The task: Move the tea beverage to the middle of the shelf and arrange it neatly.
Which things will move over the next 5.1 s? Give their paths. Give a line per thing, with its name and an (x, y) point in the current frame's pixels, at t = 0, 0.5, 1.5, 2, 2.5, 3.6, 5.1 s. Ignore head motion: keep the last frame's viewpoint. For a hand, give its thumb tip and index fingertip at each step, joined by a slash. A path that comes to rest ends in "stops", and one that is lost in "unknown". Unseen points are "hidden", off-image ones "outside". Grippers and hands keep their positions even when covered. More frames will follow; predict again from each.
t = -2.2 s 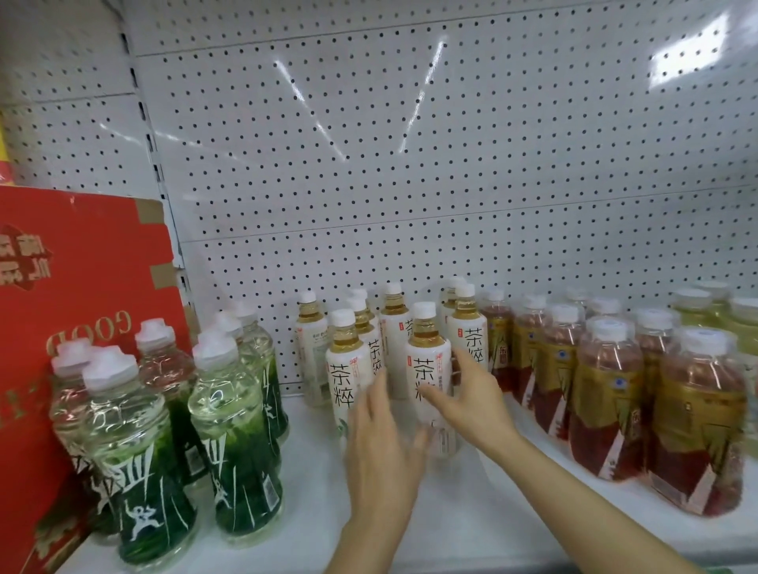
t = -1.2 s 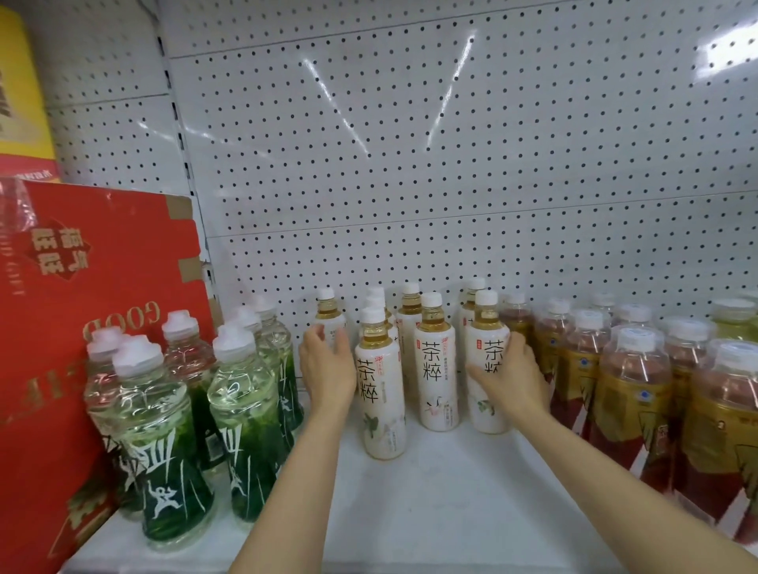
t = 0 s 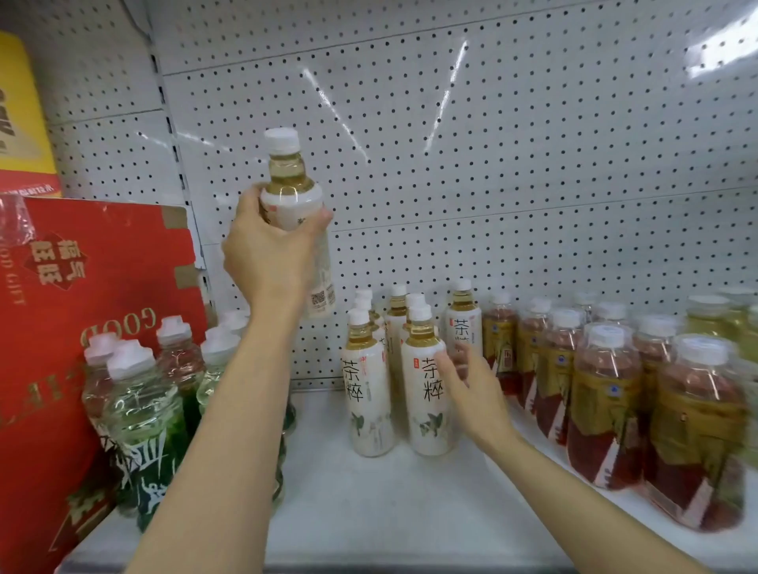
white-label tea bottle: (296, 225) (349, 389) (356, 403) (362, 402) (362, 405) stops
white-label tea bottle: (463, 331) (463, 337) (486, 379) (426, 407) (428, 409) (425, 400) (425, 400)
green sports drink bottle: (147, 432) (147, 432) (147, 432) (147, 432) (147, 432) (173, 432) (323, 387)
green sports drink bottle: (220, 385) (220, 385) (220, 385) (220, 385) (220, 385) (211, 429) (482, 412)
left hand: (328, 206)/(281, 188) (374, 375)/(344, 341) (387, 427)/(341, 388) (395, 433)/(344, 389) (387, 453)/(336, 394) (199, 461)/(140, 441) (340, 413)/(301, 389)
right hand: (433, 352)/(446, 338) (455, 320)/(473, 313) (461, 351)/(494, 329) (395, 378)/(432, 349) (401, 402)/(440, 344) (209, 450)/(260, 407) (474, 417)/(518, 397)

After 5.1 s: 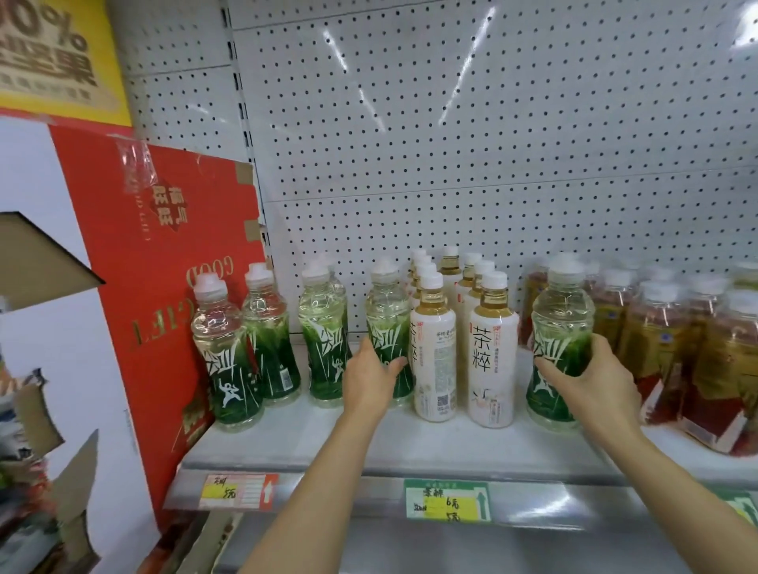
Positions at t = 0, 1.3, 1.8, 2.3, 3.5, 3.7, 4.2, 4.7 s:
green sports drink bottle: (226, 353) (226, 353) (226, 353) (213, 341) (249, 334) stops
green sports drink bottle: (270, 335) (270, 335) (270, 335) (270, 335) (283, 320) (279, 313) stops
green sports drink bottle: (322, 337) (429, 367) (513, 366) stops
green sports drink bottle: (335, 302) (321, 311) (344, 320) (346, 319) (346, 319) (346, 319) (347, 317) (324, 318)
left hand: (405, 354)/(367, 334) (340, 348)/(310, 308) (356, 331)/(336, 325) (260, 372)/(217, 345) (280, 372)/(237, 356) (273, 375)/(242, 358) (273, 371)/(244, 362) (277, 369)/(248, 363)
right hand: (531, 359)/(570, 343) (388, 374)/(432, 354) (465, 371)/(533, 361) (455, 355)/(490, 323) (282, 352)/(287, 333) (292, 348)/(314, 319) (330, 346)/(368, 323) (312, 346)/(341, 324)

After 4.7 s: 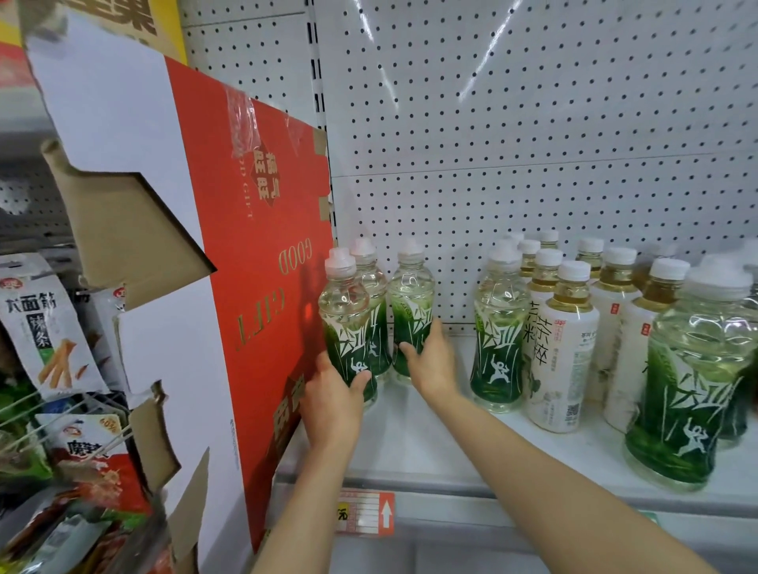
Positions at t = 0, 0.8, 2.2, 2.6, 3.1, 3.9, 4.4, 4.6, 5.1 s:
green sports drink bottle: (500, 328) (483, 318) (430, 329) (430, 329) (430, 329) hidden hidden hidden hidden
green sports drink bottle: outside outside outside outside (749, 352) (424, 359) (413, 353) stops
green sports drink bottle: (347, 329) (348, 329) (357, 283) stops
green sports drink bottle: (690, 376) (690, 376) (690, 376) (681, 369) (420, 339) (348, 351) (354, 350) (349, 351) (346, 355)
green sports drink bottle: (411, 310) (421, 294) stops
left hand: (367, 367)/(332, 359) (365, 358)/(321, 336) (679, 394)/(637, 365) (732, 417)/(650, 391) (457, 382)/(393, 354) (386, 409)/(345, 390) (381, 409)/(334, 375) (382, 407)/(328, 374) (455, 395)/(421, 351)
right hand: (401, 342)/(428, 317) (454, 344)/(503, 330) (693, 459)/(701, 436) (749, 435)/outside (685, 386)/(722, 368) (403, 408)/(421, 370) (400, 408)/(426, 368) (396, 404)/(426, 364) (527, 407)/(551, 382)

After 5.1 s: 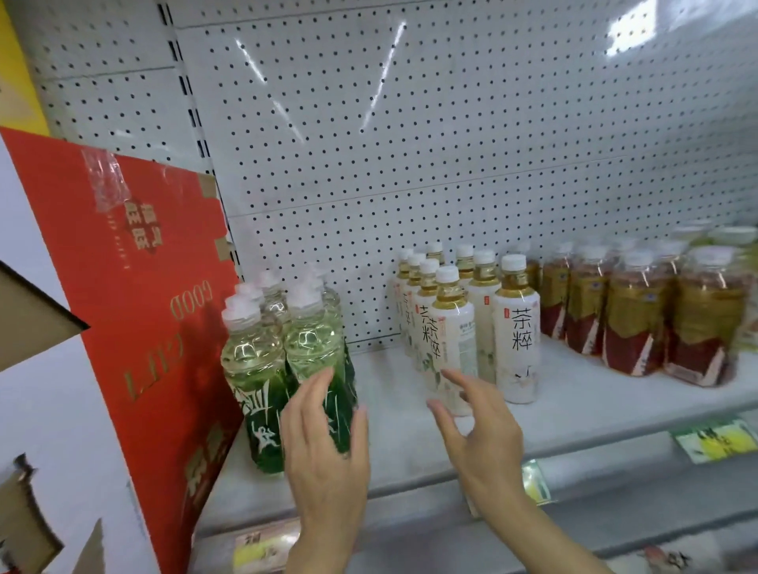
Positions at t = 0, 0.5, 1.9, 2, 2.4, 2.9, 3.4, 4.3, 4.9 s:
white-label tea bottle: (428, 325) (428, 325) (428, 325) (428, 325) (428, 325) (436, 296) (420, 321) stops
white-label tea bottle: (465, 272) (465, 272) (465, 272) (465, 272) (465, 272) (465, 272) (465, 272) (465, 273) (453, 292)
white-label tea bottle: (483, 314) (483, 314) (483, 314) (483, 314) (483, 314) (485, 283) (472, 310) stops
white-label tea bottle: (454, 341) (449, 344) (443, 360) (441, 365) (443, 371) (439, 384) stops
white-label tea bottle: (516, 331) (517, 332) (493, 349) (492, 354) (495, 361) (494, 371) stops
white-label tea bottle: (415, 308) (415, 308) (415, 308) (415, 308) (415, 308) (415, 308) (415, 308) (425, 292) (412, 300)
left hand: (361, 401)/(326, 367) (484, 369)/(434, 345) (498, 387)/(449, 356) (493, 390)/(445, 358) (500, 390)/(447, 359) (442, 265)/(425, 255) (443, 279)/(435, 271) (431, 263)/(428, 260) (412, 236)/(395, 233)
right hand: (428, 398)/(443, 372) (507, 356)/(530, 326) (500, 386)/(505, 352) (499, 391)/(505, 353) (507, 396)/(511, 355) (485, 255)/(486, 243) (473, 275)/(470, 262) (456, 260)/(454, 255) (459, 238)/(458, 241)

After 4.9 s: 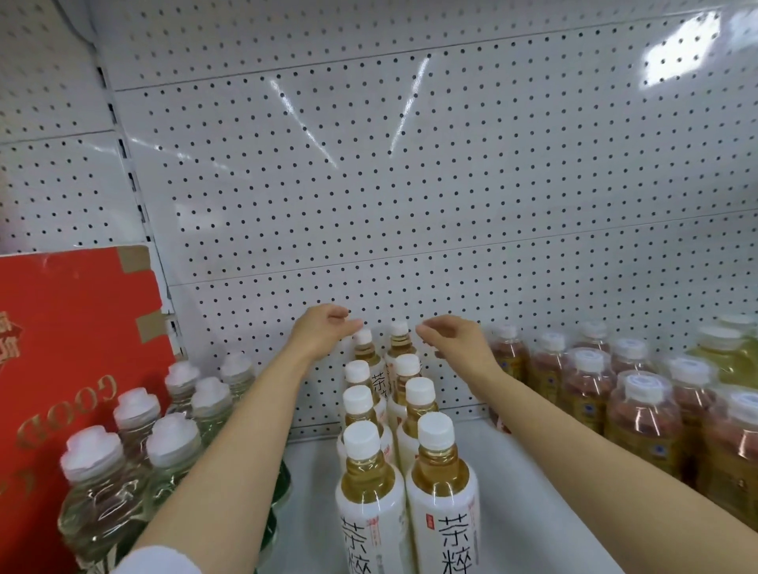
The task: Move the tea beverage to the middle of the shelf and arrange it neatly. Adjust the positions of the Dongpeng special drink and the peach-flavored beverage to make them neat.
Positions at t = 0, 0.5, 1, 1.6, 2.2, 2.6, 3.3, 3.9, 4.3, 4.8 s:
white-label tea bottle: (373, 515) (373, 515) (373, 515) (377, 504) (364, 536) (370, 512) stops
white-label tea bottle: (444, 509) (444, 509) (444, 509) (446, 498) (434, 536) (447, 509) stops
white-label tea bottle: (361, 396) (361, 396) (361, 396) (348, 412) (358, 391) stops
white-label tea bottle: (368, 361) (365, 356) (366, 371) (353, 389) (356, 369) (364, 365) stops
white-label tea bottle: (400, 349) (401, 356) (402, 367) (402, 366) (400, 365) (415, 372) stops
gold and red Dongpeng bottle: (643, 432) (643, 432) (643, 432) (643, 432) (643, 432) (643, 432) (615, 448) (531, 484) (508, 490) (508, 490)
gold and red Dongpeng bottle: (734, 462) (734, 462) (734, 462) (734, 462) (734, 462) (734, 462) (708, 475) (752, 467) outside outside
gold and red Dongpeng bottle: (586, 396) (586, 396) (586, 396) (586, 396) (586, 396) (586, 396) (586, 396) (586, 396) (586, 396) (584, 425)
gold and red Dongpeng bottle: (689, 408) (689, 408) (689, 408) (689, 408) (689, 408) (689, 408) (689, 408) (689, 408) (689, 408) (692, 445)
left hand: (362, 319)/(349, 310) (375, 335)/(374, 331) (373, 346)/(379, 338) outside/(352, 437) outside/(371, 459) (443, 566)/(369, 453) (685, 379)/(623, 360) (591, 422)/(566, 418) (613, 366)/(573, 324) (587, 384)/(563, 375)
right hand: (418, 325)/(422, 324) (390, 326)/(396, 319) (390, 340)/(400, 329) (471, 441)/(415, 453) (464, 452)/(415, 463) (541, 527)/(541, 481) (743, 536)/outside (744, 489)/outside outside (672, 387)/(689, 365)

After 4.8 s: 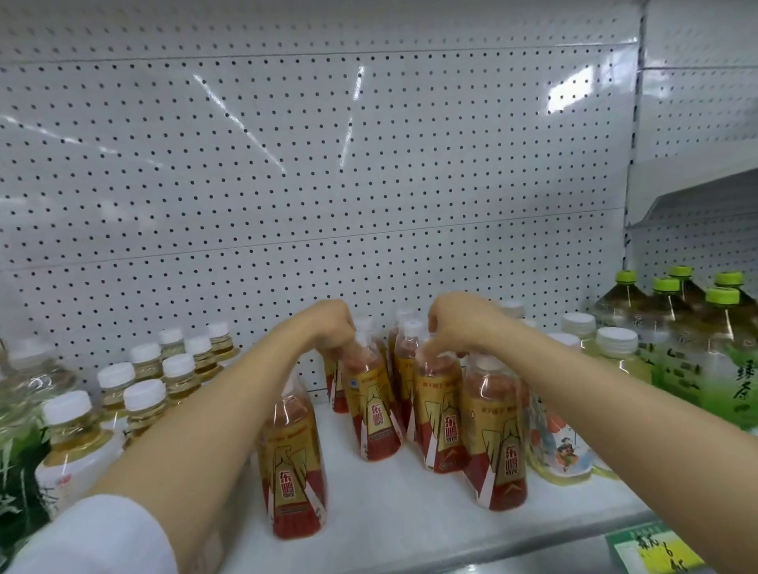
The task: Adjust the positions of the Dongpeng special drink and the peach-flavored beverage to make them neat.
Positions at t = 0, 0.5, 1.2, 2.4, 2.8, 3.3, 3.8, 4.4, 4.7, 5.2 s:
gold and red Dongpeng bottle: (291, 462) (291, 462) (291, 462) (291, 462) (291, 462) (291, 462) (291, 462) (291, 462) (290, 447) (343, 452)
gold and red Dongpeng bottle: (494, 432) (494, 432) (494, 432) (494, 432) (494, 432) (494, 432) (494, 432) (494, 432) (491, 423) (413, 442)
gold and red Dongpeng bottle: (371, 396) (306, 403) stops
gold and red Dongpeng bottle: (438, 406) (470, 383) stops
gold and red Dongpeng bottle: (359, 361) (359, 361) (360, 381) (342, 363) stops
gold and red Dongpeng bottle: (410, 373) (410, 373) (412, 375) (386, 361) stops
gold and red Dongpeng bottle: (336, 379) (336, 379) (336, 379) (338, 339) (333, 323) (321, 270) (351, 408) stops
gold and red Dongpeng bottle: (400, 337) (400, 337) (400, 337) (414, 357) (417, 327) (409, 272) (402, 407) stops
left hand: (368, 358)/(350, 352) (309, 368)/(286, 350) (358, 343)/(363, 323) (357, 328)/(343, 310) (337, 294)/(333, 275) (311, 187)/(313, 179) (360, 351)/(358, 328) (309, 454)/(247, 411) (325, 479)/(274, 438) (380, 490)/(335, 442)
right hand: (421, 357)/(440, 338) (464, 346)/(483, 324) (403, 344)/(401, 322) (400, 325)/(396, 305) (409, 298)/(407, 277) (407, 206)/(409, 196) (387, 362)/(386, 337) (495, 411)/(526, 368) (468, 466)/(508, 421) (383, 498)/(415, 439)

